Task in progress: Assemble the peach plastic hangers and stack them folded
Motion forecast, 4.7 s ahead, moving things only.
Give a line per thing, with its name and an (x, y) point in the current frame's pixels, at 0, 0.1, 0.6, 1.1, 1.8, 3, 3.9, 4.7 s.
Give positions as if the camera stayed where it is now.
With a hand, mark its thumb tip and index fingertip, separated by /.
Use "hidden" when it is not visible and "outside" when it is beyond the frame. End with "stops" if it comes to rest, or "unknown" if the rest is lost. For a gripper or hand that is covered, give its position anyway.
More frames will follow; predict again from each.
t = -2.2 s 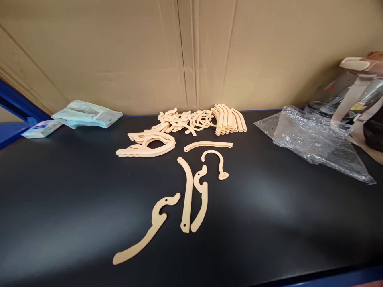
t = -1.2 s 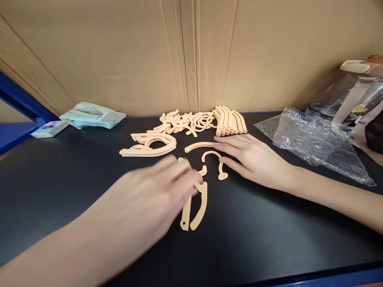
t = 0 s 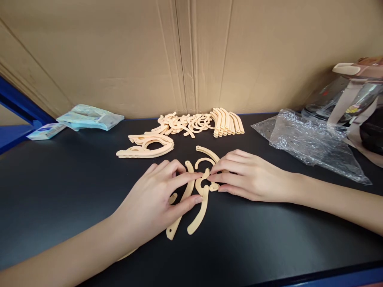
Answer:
peach plastic hanger hook: (212, 163) (213, 162) (215, 161) (219, 160) (212, 158) (240, 151) (229, 141) (226, 145)
peach grooved hanger arm: (187, 192) (188, 192) (183, 186) (191, 160) (202, 173) (180, 156) (188, 172) (200, 179)
left hand: (201, 195)/(201, 180) (198, 193)/(201, 177) (188, 187)/(200, 170) (174, 177)/(203, 178) (210, 197)/(208, 210) (172, 162)/(187, 145) (190, 172)/(199, 175) (197, 180)/(205, 178)
right hand: (218, 190)/(211, 181) (219, 187)/(214, 184) (235, 192)/(222, 190) (234, 200)/(225, 195) (227, 208)/(213, 201) (226, 166)/(223, 170) (218, 157)/(215, 162) (219, 165)/(217, 167)

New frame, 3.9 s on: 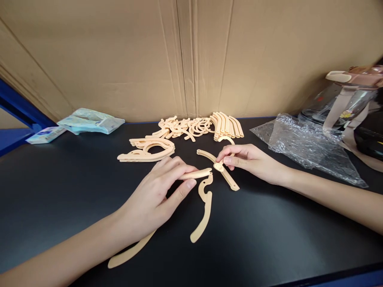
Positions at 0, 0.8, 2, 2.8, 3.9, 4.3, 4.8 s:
peach plastic hanger hook: (230, 145) (227, 149) (227, 153) (200, 135) (206, 145) (205, 149) (209, 157)
peach grooved hanger arm: (189, 175) (200, 182) (202, 184) (174, 180) (169, 184) (170, 195) (174, 203)
peach grooved hanger arm: (220, 167) (220, 167) (220, 167) (231, 162) (226, 177) (217, 186) (215, 189)
left hand: (192, 175)/(201, 178) (199, 184)/(207, 182) (197, 183)/(206, 181) (186, 175)/(191, 158) (195, 172)/(197, 176) (200, 178)/(200, 183) (205, 187)/(203, 196)
right hand: (219, 161)/(216, 166) (221, 169)/(219, 170) (216, 174)/(215, 176) (218, 167)/(217, 160) (217, 186)/(224, 179) (214, 192)/(212, 184) (214, 191)/(217, 183)

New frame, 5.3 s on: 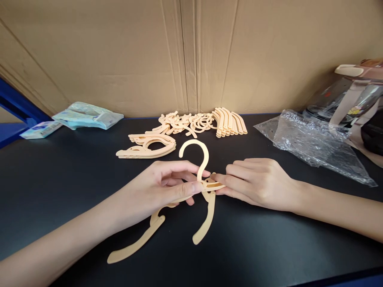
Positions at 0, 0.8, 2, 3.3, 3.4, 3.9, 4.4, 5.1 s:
peach plastic hanger hook: (205, 151) (213, 160) (212, 158) (217, 153) (216, 150) (216, 151) (216, 148) (209, 144)
peach grooved hanger arm: (178, 200) (178, 207) (168, 193) (169, 189) (169, 188) (169, 192) (178, 193) (194, 184)
peach grooved hanger arm: (220, 186) (220, 191) (220, 193) (221, 183) (221, 182) (225, 184) (224, 150) (215, 145)
left hand: (211, 184)/(208, 185) (209, 191)/(212, 197) (209, 187)/(205, 200) (203, 176)/(212, 174) (202, 175)/(211, 174) (204, 178)/(209, 177) (203, 183)/(214, 181) (200, 186)/(217, 169)
right hand: (217, 191)/(219, 179) (221, 195)/(217, 181) (220, 196)/(216, 181) (219, 188)/(215, 175) (218, 188)/(215, 175) (218, 188)/(217, 178) (220, 173)/(214, 163) (214, 180)/(217, 163)

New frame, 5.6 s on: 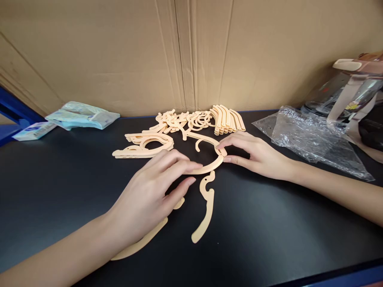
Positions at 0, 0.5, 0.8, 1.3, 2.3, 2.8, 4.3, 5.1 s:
peach plastic hanger hook: (206, 140) (208, 147) (214, 147) (214, 146) (214, 146) (212, 146) (211, 151) (210, 153)
peach grooved hanger arm: (197, 171) (201, 165) (209, 164) (208, 163) (208, 163) (209, 164) (212, 178) (211, 179)
peach grooved hanger arm: (205, 138) (204, 146) (210, 145) (210, 145) (210, 145) (210, 145) (208, 149) (207, 150)
peach notched hanger extension: (209, 205) (213, 209) (211, 211) (213, 209) (206, 192) (180, 170) (178, 179) (179, 180)
left hand: (190, 174)/(202, 169) (212, 238)/(220, 206) (220, 270)/(215, 215) (210, 235)/(221, 234) (213, 202)/(211, 185) (186, 169)/(181, 181) (194, 184)/(169, 188) (192, 185)/(172, 188)
right hand: (222, 160)/(216, 153) (220, 165)/(223, 156) (223, 154)/(230, 153) (226, 149)/(228, 151) (217, 176)/(223, 185) (223, 168)/(220, 164) (227, 182)/(223, 176) (229, 185)/(224, 178)

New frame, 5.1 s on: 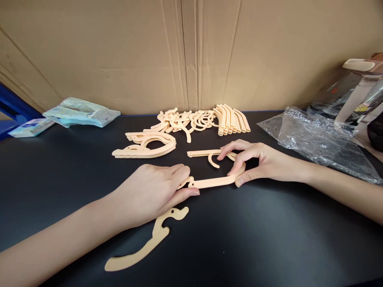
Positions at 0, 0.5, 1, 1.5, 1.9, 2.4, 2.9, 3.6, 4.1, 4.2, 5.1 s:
peach plastic hanger hook: (215, 154) (216, 154) (216, 154) (216, 154) (216, 155) (214, 154) (213, 151) (211, 149) (211, 157) (209, 158) (209, 181)
peach grooved hanger arm: (217, 182) (217, 181) (218, 181) (217, 181) (217, 182) (219, 186) (219, 197) (212, 194) (209, 186) (208, 187) (197, 164)
peach grooved hanger arm: (212, 151) (214, 152) (214, 153) (214, 153) (213, 153) (214, 152) (214, 149) (215, 149) (214, 155) (213, 157) (213, 200)
peach notched hanger extension: (183, 183) (184, 181) (183, 182) (185, 182) (187, 186) (190, 191) (209, 175) (211, 185) (195, 175) (186, 170) (204, 167)
left hand: (197, 189)/(175, 191) (196, 188)/(174, 191) (197, 187)/(173, 190) (197, 187)/(173, 191) (197, 189)/(175, 196) (182, 189)/(186, 199) (184, 189)/(209, 192) (187, 201)/(214, 191) (186, 181)/(205, 182) (186, 176)/(195, 172) (194, 191)/(202, 178)
right hand: (235, 189)/(230, 181) (235, 189)/(230, 181) (236, 189)/(232, 181) (236, 189)/(230, 181) (236, 189)/(230, 181) (237, 190)/(230, 181) (237, 193)/(219, 166) (234, 187)/(221, 165) (231, 173)/(220, 168) (231, 177)/(220, 171) (225, 203)/(218, 191)

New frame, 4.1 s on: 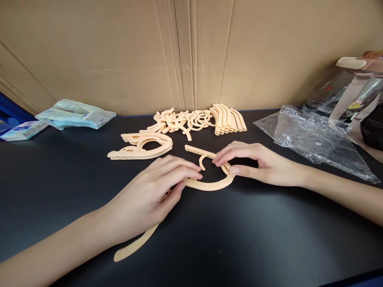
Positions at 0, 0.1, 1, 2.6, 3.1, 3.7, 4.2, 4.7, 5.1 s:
peach plastic hanger hook: (206, 157) (205, 158) (205, 181) (206, 177) (206, 174) (192, 181) hidden hidden hidden
peach grooved hanger arm: (205, 187) (204, 187) (193, 165) (188, 162) (189, 161) (183, 167) (174, 168) stops
peach grooved hanger arm: (209, 155) (209, 157) (209, 200) (214, 220) (218, 220) (197, 211) (202, 207) (187, 208) (187, 207)
peach notched hanger extension: (191, 175) (182, 170) (200, 167) (196, 162) (197, 161) (191, 172) (182, 171) (186, 171) (186, 173)
peach notched hanger extension: (148, 234) (148, 234) (148, 234) hidden (225, 212) (230, 162) (235, 175) (241, 174) (238, 186)
left hand: (182, 182)/(201, 182) (182, 177)/(191, 172) (190, 192)/(198, 178) unknown
right hand: (227, 173)/(216, 168) (227, 177)/(216, 171) (221, 202)/(215, 191) (227, 217)/(209, 190) (229, 187)/(213, 183) (221, 162)/(219, 163) (216, 180)/(213, 176) (219, 177)/(227, 176) (220, 186)/(221, 184)

